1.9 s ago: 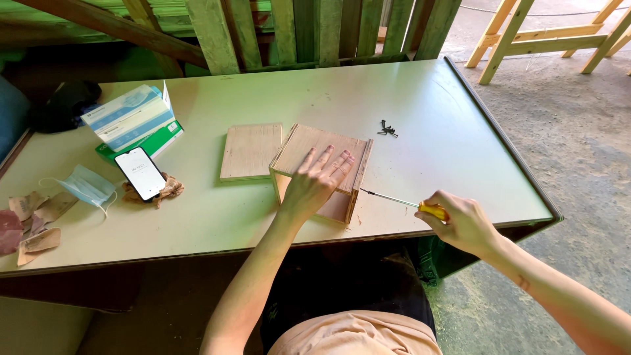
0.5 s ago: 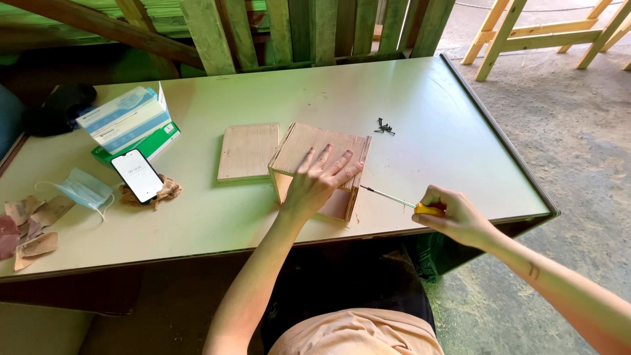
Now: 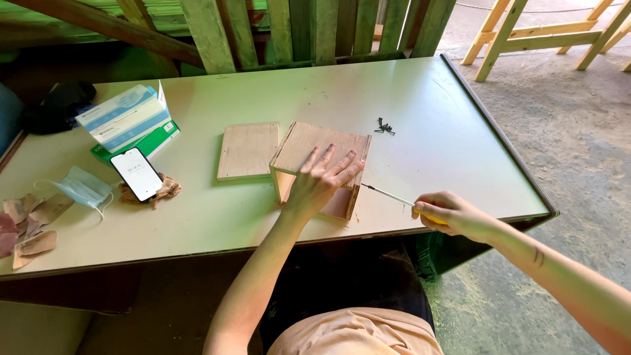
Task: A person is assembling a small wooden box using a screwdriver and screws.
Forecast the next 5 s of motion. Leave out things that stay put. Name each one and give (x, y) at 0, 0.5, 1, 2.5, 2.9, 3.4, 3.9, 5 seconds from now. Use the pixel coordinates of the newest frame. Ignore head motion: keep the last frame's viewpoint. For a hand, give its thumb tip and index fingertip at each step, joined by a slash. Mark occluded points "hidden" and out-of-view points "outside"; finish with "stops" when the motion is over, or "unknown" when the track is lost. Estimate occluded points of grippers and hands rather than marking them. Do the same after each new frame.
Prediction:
left hand: (342, 174)/(362, 163) (342, 174)/(363, 164) (344, 174)/(364, 163) (344, 173)/(367, 164) (345, 174)/(368, 164) (346, 175)/(359, 157) (327, 181)/(340, 144) (323, 183)/(340, 143)
right hand: (416, 205)/(420, 223) (421, 207)/(421, 201) (421, 212)/(419, 202) (418, 198)/(417, 221) (420, 207)/(420, 203) (421, 203)/(422, 200) (423, 209)/(421, 198) (422, 211)/(428, 201)

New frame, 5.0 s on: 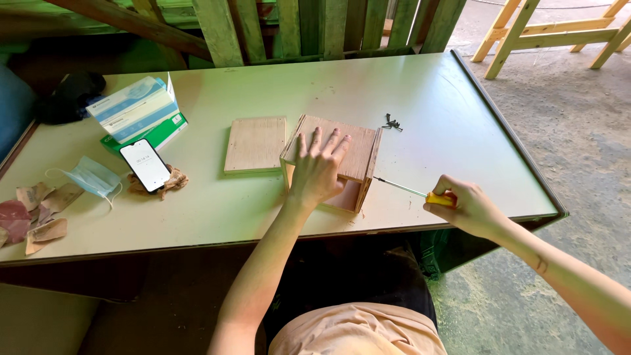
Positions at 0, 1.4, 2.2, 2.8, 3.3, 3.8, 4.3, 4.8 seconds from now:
left hand: (331, 178)/(349, 138) (308, 145)/(319, 118) (311, 146)/(326, 125) (310, 147)/(323, 130) (313, 147)/(326, 130) (347, 151)/(327, 138) (368, 181)/(340, 145) (366, 181)/(340, 145)
right hand: (430, 208)/(437, 199) (430, 211)/(431, 206) (435, 205)/(435, 196) (431, 212)/(432, 211) (428, 198)/(430, 223) (427, 208)/(425, 223) (435, 206)/(436, 200) (432, 202)/(437, 224)

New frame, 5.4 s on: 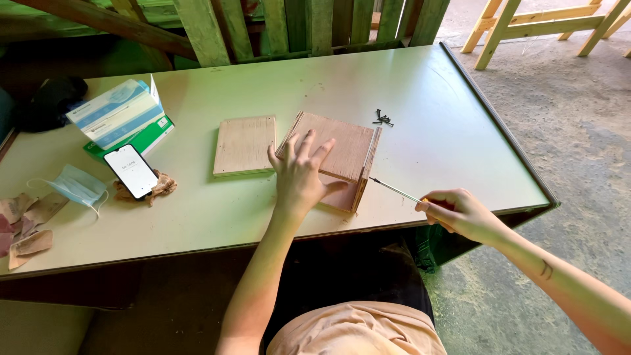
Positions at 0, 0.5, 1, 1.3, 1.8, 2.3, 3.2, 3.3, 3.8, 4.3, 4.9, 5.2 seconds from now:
yellow-handled screwdriver: (420, 202) (423, 196) (422, 201) (423, 198) (426, 198) (427, 197) (423, 200) (424, 198) (424, 198) (429, 192) (427, 193) (425, 201)
left hand: (352, 186)/(331, 143) (330, 161)/(347, 141) (332, 161)/(349, 141) (331, 161)/(347, 142) (336, 160)/(350, 142) (337, 159)/(351, 140) (338, 163)/(353, 142) (335, 166)/(352, 142) (338, 169)/(357, 138) stops
right hand: (427, 206)/(417, 208) (430, 203)/(424, 189) (426, 205)/(423, 205) (428, 204)/(423, 198) (426, 207)/(424, 197) (425, 205)/(422, 195) (426, 203)/(418, 208) (428, 204)/(423, 203) (427, 205)/(420, 201) (428, 201)/(431, 190) (426, 202)/(430, 191) (426, 192)/(428, 220)

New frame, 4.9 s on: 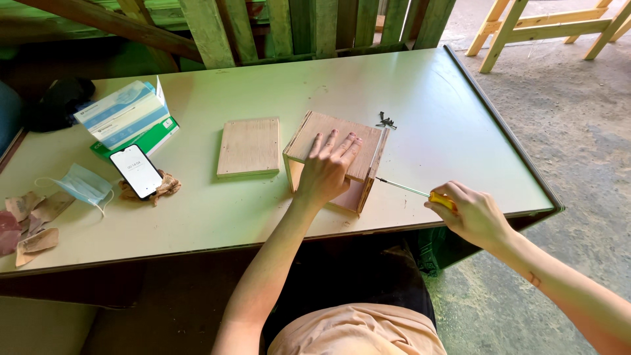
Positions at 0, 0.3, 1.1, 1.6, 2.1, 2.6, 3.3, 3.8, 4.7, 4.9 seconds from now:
left hand: (341, 174)/(359, 142) (342, 175)/(360, 141) (342, 176)/(360, 142) (342, 176)/(360, 143) (342, 176)/(360, 144) (343, 177)/(360, 143) (343, 177)/(360, 143) (344, 174)/(360, 142) (362, 191)/(377, 128) (360, 192)/(375, 128)
right hand: (429, 206)/(433, 195) (429, 195)/(431, 223) (429, 203)/(430, 205) (431, 205)/(423, 203) (432, 201)/(422, 217) (432, 204)/(430, 198) (427, 207)/(429, 231) (435, 206)/(431, 193) (434, 201)/(437, 193) (436, 200)/(440, 190)

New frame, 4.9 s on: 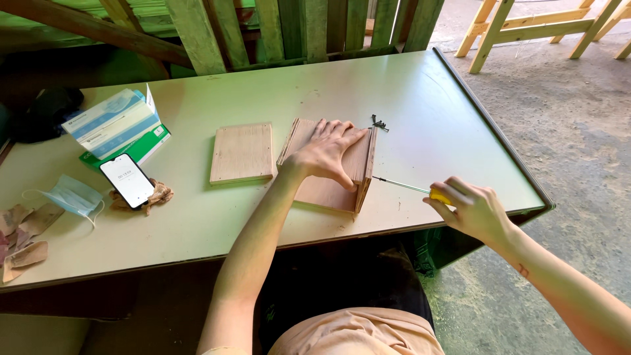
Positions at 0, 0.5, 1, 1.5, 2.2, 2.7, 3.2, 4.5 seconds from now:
yellow-handled screwdriver: (430, 193) (428, 190) (428, 194) (422, 183) (419, 196) (419, 196) (419, 196) (424, 195)
right hand: (429, 201)/(432, 191) (431, 191)/(431, 187) (428, 200)/(427, 195) (419, 188)/(421, 183) (379, 181)/(374, 178) (378, 173)/(381, 190) (382, 176)/(379, 185) (428, 200)/(429, 193)

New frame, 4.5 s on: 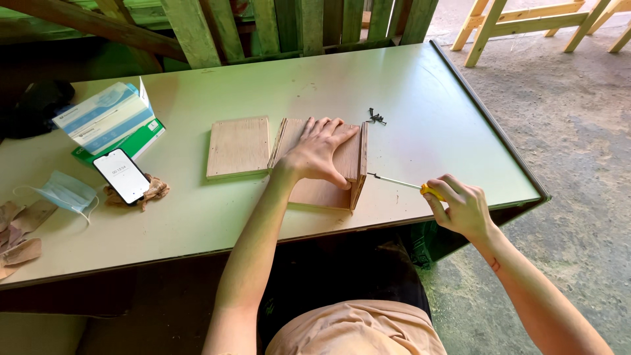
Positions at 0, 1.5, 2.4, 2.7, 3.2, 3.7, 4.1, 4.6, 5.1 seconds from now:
yellow-handled screwdriver: (422, 187) (416, 191) (415, 178) (398, 170) stops
left hand: (347, 190)/(357, 131) (346, 190)/(356, 130) (345, 191)/(354, 130) (345, 192)/(354, 133) (343, 191)/(351, 132) (344, 189)/(353, 131) (344, 189)/(355, 131) (345, 190)/(360, 144) (343, 193)/(359, 148)
right hand: (425, 192)/(427, 186) (419, 183)/(424, 209) (415, 180)/(416, 176) (394, 172)/(395, 163) (355, 133)/(354, 122) (350, 137)/(352, 120) (355, 135)/(356, 121) (371, 137)/(356, 127) (373, 137)/(356, 127)

